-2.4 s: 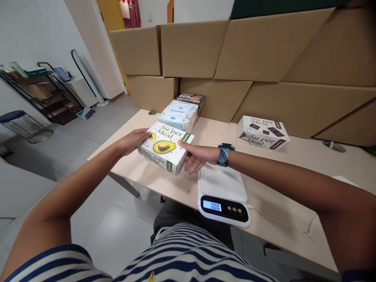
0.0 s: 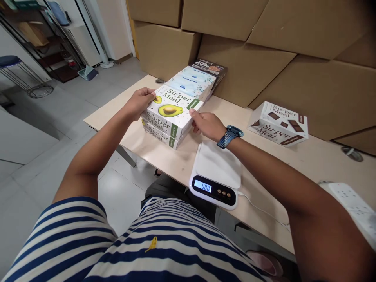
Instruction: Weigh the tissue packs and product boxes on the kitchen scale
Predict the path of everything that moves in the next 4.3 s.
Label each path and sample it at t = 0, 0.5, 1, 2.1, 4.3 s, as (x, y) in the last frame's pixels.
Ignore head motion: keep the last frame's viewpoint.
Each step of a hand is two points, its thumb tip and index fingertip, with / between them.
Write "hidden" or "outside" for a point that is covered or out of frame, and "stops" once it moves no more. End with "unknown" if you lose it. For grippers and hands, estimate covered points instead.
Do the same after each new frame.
right hand: (186, 107)/(194, 130) (186, 107)/(194, 129) (187, 106)/(192, 129) (186, 106)/(192, 128) (189, 107)/(187, 126)

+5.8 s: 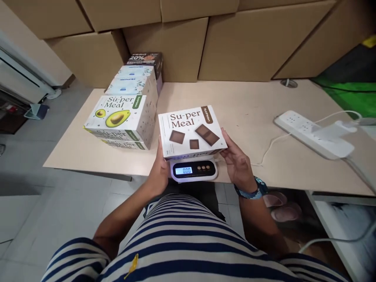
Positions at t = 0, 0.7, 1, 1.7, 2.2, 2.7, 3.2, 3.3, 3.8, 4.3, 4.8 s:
white chocolate Super Meal box: (192, 132) (192, 135) (194, 140) (193, 142) (191, 133) (193, 134) (113, 70) (86, 72) (116, 106) (112, 108) (112, 104)
left hand: (161, 161)/(164, 133) (146, 160)/(157, 137) (153, 155)/(151, 137) (160, 162)/(152, 138) (141, 146)/(155, 138) (138, 148)/(155, 134) outside/(44, 100) outside/(55, 104) (85, 122)/(98, 123) (82, 128)/(95, 134) (81, 127)/(93, 130)
right hand: (240, 156)/(221, 131) (251, 147)/(230, 132) (232, 144)/(221, 135) (229, 143)/(217, 137) (230, 138)/(221, 130) (247, 136)/(254, 120) (153, 172)/(167, 72) (120, 153)/(131, 60) (121, 135)/(114, 97) (124, 133)/(113, 103) (120, 131)/(112, 105)

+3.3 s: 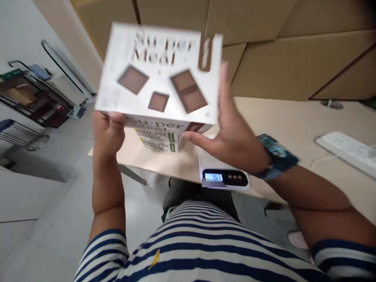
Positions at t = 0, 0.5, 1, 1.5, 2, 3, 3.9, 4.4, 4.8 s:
white chocolate Super Meal box: (161, 78) (158, 108) (154, 110) (154, 106) (148, 107) (148, 108) (146, 107) (148, 102) (148, 103)
left hand: (108, 120)/(127, 102) (136, 119)/(141, 122) (133, 123)/(137, 130) (132, 122)/(135, 127) (130, 123)/(132, 131) (131, 125)/(134, 125) (132, 124)/(133, 123) (254, 152)/(238, 127) (274, 156)/(296, 121)
right hand: (184, 139)/(202, 71) (163, 132)/(164, 100) (165, 131)/(164, 105) (162, 129)/(162, 106) (162, 125)/(159, 106) (163, 124)/(160, 106) (163, 124)/(161, 105) (161, 129)/(158, 104) (175, 124)/(162, 98)

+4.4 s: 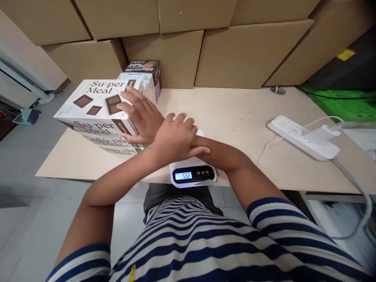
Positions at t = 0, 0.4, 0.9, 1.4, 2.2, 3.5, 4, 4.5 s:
white chocolate Super Meal box: (103, 106) (100, 107) (104, 102) (104, 102) (198, 128) (189, 139) (193, 140) (209, 126)
left hand: (213, 154)/(199, 128) (223, 168)/(241, 127) unknown
right hand: (118, 139)/(112, 109) (128, 135)/(111, 103) (215, 130)/(219, 119) (212, 127)/(218, 114) (260, 127)/(201, 104) (221, 170)/(206, 125) (236, 158)/(220, 121) (246, 161)/(255, 110)

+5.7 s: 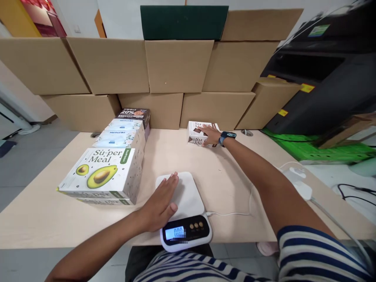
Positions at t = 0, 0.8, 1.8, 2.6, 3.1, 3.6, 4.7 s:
white avocado Super Meal box: (103, 174) (103, 174) (103, 174) (184, 188) (190, 188) hidden (186, 192)
left hand: (174, 213)/(176, 180) (176, 206)/(179, 185) (110, 231)/(92, 208) (142, 250)/(134, 192) (145, 189)/(159, 172) unknown
right hand: (200, 141)/(199, 133) (201, 141)/(201, 132) (179, 166)/(184, 142) (245, 210)/(206, 174) unknown

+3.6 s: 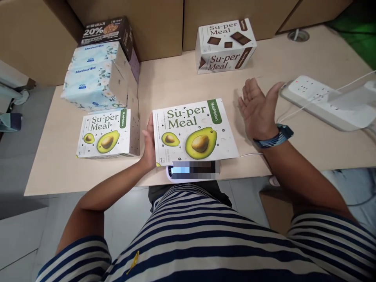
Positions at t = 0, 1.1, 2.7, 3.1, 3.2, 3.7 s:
right hand: (287, 80)/(252, 77) (263, 88)/(249, 79) (231, 127)/(220, 99) (227, 125)/(217, 98) (229, 123)/(216, 99) (233, 119)/(207, 102)

